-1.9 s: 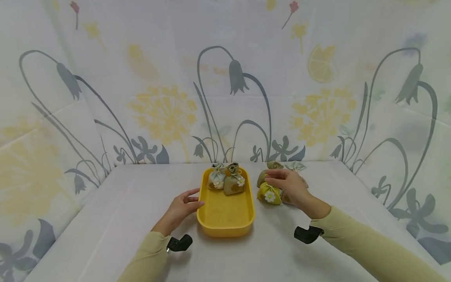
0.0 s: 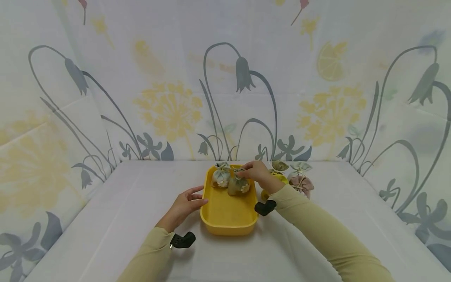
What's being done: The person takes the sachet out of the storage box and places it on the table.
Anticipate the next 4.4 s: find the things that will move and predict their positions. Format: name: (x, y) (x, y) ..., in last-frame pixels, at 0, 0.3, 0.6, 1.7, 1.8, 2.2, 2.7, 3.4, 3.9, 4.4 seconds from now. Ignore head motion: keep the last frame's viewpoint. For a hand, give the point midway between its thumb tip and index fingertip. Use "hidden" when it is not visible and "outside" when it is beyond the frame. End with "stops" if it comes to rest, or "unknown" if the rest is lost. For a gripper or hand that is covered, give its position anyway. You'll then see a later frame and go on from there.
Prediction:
olive-green cloth sachet with white flower: (238, 185) (238, 190) (238, 195) (279, 208) (281, 208) (276, 209) (276, 209) (272, 213) stops
right hand: (240, 171) (238, 177) (239, 179) (283, 188) (286, 188) (284, 191) (286, 193) (281, 196) (264, 194) (253, 191)

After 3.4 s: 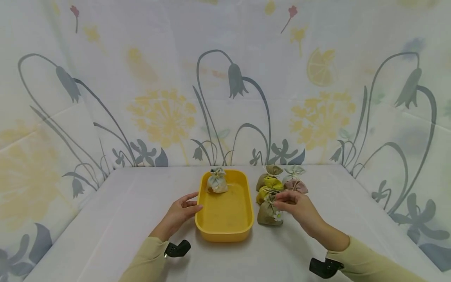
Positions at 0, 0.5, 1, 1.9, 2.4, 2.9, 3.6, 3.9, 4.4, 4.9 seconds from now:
pale blue cloth sachet with white flower: (217, 183) (217, 183) (217, 183) (217, 183) (217, 183) (217, 183) (217, 184) (217, 188) (218, 200) (220, 209)
right hand: (276, 199) (258, 198) (248, 195) (228, 182) (221, 177) (223, 172) (218, 173) (218, 179) (220, 186) (224, 192)

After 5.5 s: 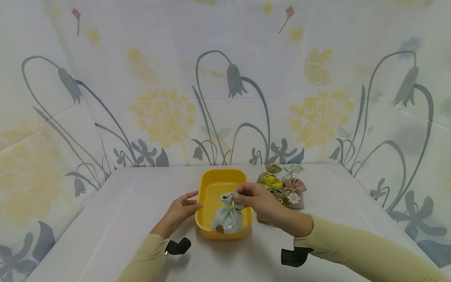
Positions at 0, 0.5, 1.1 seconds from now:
pale blue cloth sachet with white flower: (228, 218) (255, 223) (298, 220)
right hand: (236, 196) (264, 200) (307, 199)

